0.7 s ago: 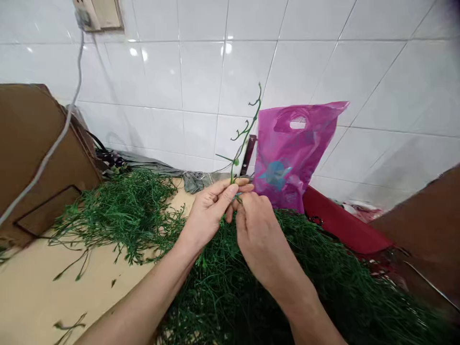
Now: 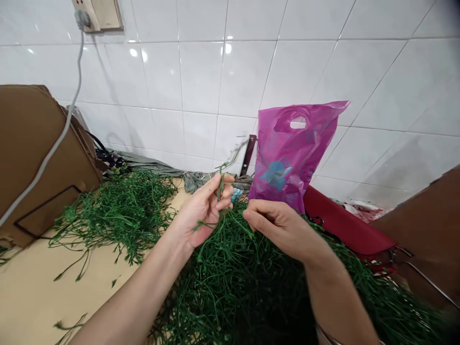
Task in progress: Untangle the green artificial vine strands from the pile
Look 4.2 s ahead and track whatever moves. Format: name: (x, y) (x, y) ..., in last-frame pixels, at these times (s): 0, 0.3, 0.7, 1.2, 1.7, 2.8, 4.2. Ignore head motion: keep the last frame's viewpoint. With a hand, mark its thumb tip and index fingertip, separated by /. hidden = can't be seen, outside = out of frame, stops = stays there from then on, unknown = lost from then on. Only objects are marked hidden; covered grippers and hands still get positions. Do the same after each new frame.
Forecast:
green artificial vine sprig: (222, 177) (225, 176) (238, 174) (243, 209) (245, 210) (246, 196) (240, 193)
left hand: (218, 174)/(233, 181) (226, 175)/(236, 179) (237, 180)/(250, 186) (238, 219)/(238, 220) (248, 233)/(244, 228) (255, 199)/(246, 208) (251, 202)/(245, 202)
right hand: (242, 213)/(262, 233) (252, 208)/(249, 207) (244, 204)/(240, 203) (249, 217)/(247, 217) (271, 215)/(278, 221) (245, 204)/(245, 206) (248, 203)/(253, 219)

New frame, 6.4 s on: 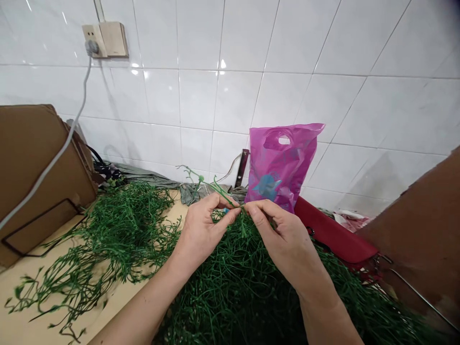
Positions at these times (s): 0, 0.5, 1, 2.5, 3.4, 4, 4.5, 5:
green artificial vine sprig: (216, 189) (219, 205) (242, 201) (227, 194) (207, 272) (189, 265) (178, 255) (200, 289)
left hand: (238, 210)/(237, 209) (240, 214)/(245, 217) (241, 222)/(236, 218) (248, 220)/(238, 217) (215, 298)/(209, 299) (202, 274)/(197, 270) (181, 252)/(177, 246) (215, 319)/(206, 308)
right hand: (246, 208)/(238, 212) (247, 215)/(243, 220) (241, 222)/(242, 233) (232, 233)/(234, 210) outside/(214, 334) (214, 336)/(207, 300) outside/(208, 308) outside/(253, 310)

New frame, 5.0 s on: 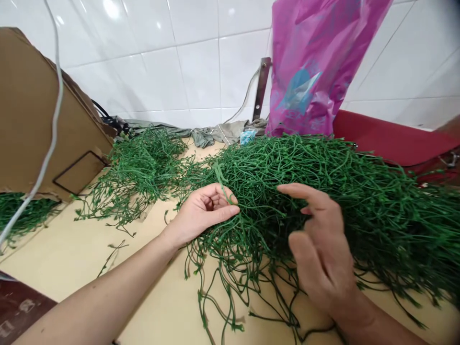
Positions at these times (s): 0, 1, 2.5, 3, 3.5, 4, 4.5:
green artificial vine sprig: (224, 190) (243, 204) (233, 200) (242, 207) (230, 206) (230, 211) (219, 204)
left hand: (241, 208)/(231, 206) (254, 221)/(247, 225) (251, 216)/(245, 211) (256, 226)/(249, 219) (251, 223)/(246, 224) (258, 232)/(257, 239) (245, 207)/(231, 210)
right hand: (286, 223)/(285, 190) (255, 227)/(258, 245) (256, 223)/(253, 227) (255, 221)/(254, 222) (251, 226)/(252, 225) (269, 233)/(260, 237) (279, 209)/(266, 199)

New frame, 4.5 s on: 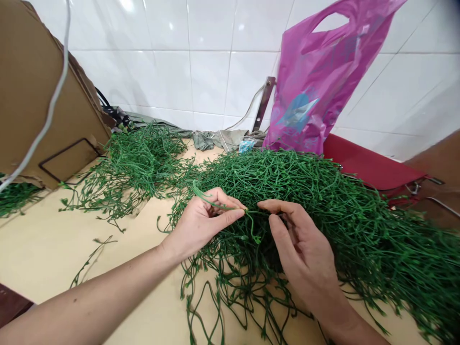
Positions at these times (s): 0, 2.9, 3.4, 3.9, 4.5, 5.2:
bunch of green vine strands: hidden hidden (143, 169) outside (184, 143) (242, 208)
right hand: (274, 216)/(263, 206) (252, 239)/(256, 260) (251, 238)/(256, 260) (251, 237)/(253, 258) (247, 237)/(248, 254) (264, 220)/(261, 214)

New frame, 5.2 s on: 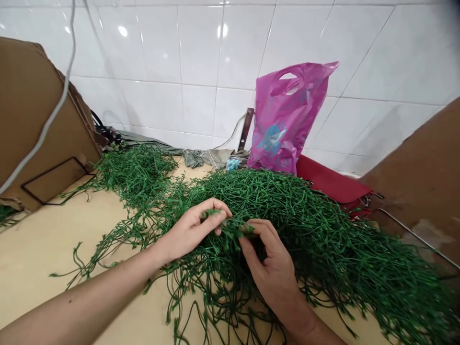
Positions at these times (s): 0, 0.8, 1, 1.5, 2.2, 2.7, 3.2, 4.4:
bunch of green vine strands: (227, 225) (239, 220) (238, 228) (232, 235) (234, 232) (233, 234) (233, 230) (211, 242)
left hand: (228, 211)/(230, 219) (229, 218)/(231, 216) (229, 221)/(230, 229) (230, 222)/(230, 230) (230, 220)/(230, 229) (228, 219)/(229, 225) (226, 213)/(229, 220) (227, 247)/(229, 249)
right hand: (246, 236)/(244, 230) (275, 226)/(261, 220) (283, 233)/(272, 212) (253, 233)/(245, 235) (256, 224)/(248, 212) (249, 232)/(240, 227) (255, 226)/(250, 235) (232, 245)/(230, 251)

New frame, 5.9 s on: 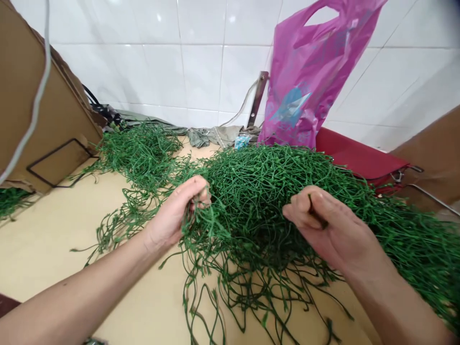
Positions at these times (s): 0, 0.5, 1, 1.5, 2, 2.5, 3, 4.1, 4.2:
bunch of green vine strands: (203, 218) (201, 202) (201, 201) (206, 202) (206, 203) (226, 212) (230, 203) (220, 206) (220, 207)
left hand: (209, 185)/(205, 201) (242, 221)/(245, 230) (243, 224)/(235, 238) (234, 208)/(229, 223) (185, 177)/(198, 184) (238, 213)/(246, 211) (228, 199)/(240, 202) (231, 204)/(233, 205) (231, 203)/(233, 204)
right hand: (303, 196)/(294, 212) (250, 220)/(246, 218) (258, 222)/(245, 231) (289, 202)/(276, 190) (212, 310)/(192, 301) (228, 262)/(208, 249) (230, 249)/(205, 239) (234, 251)/(206, 243) (235, 252)/(206, 244)

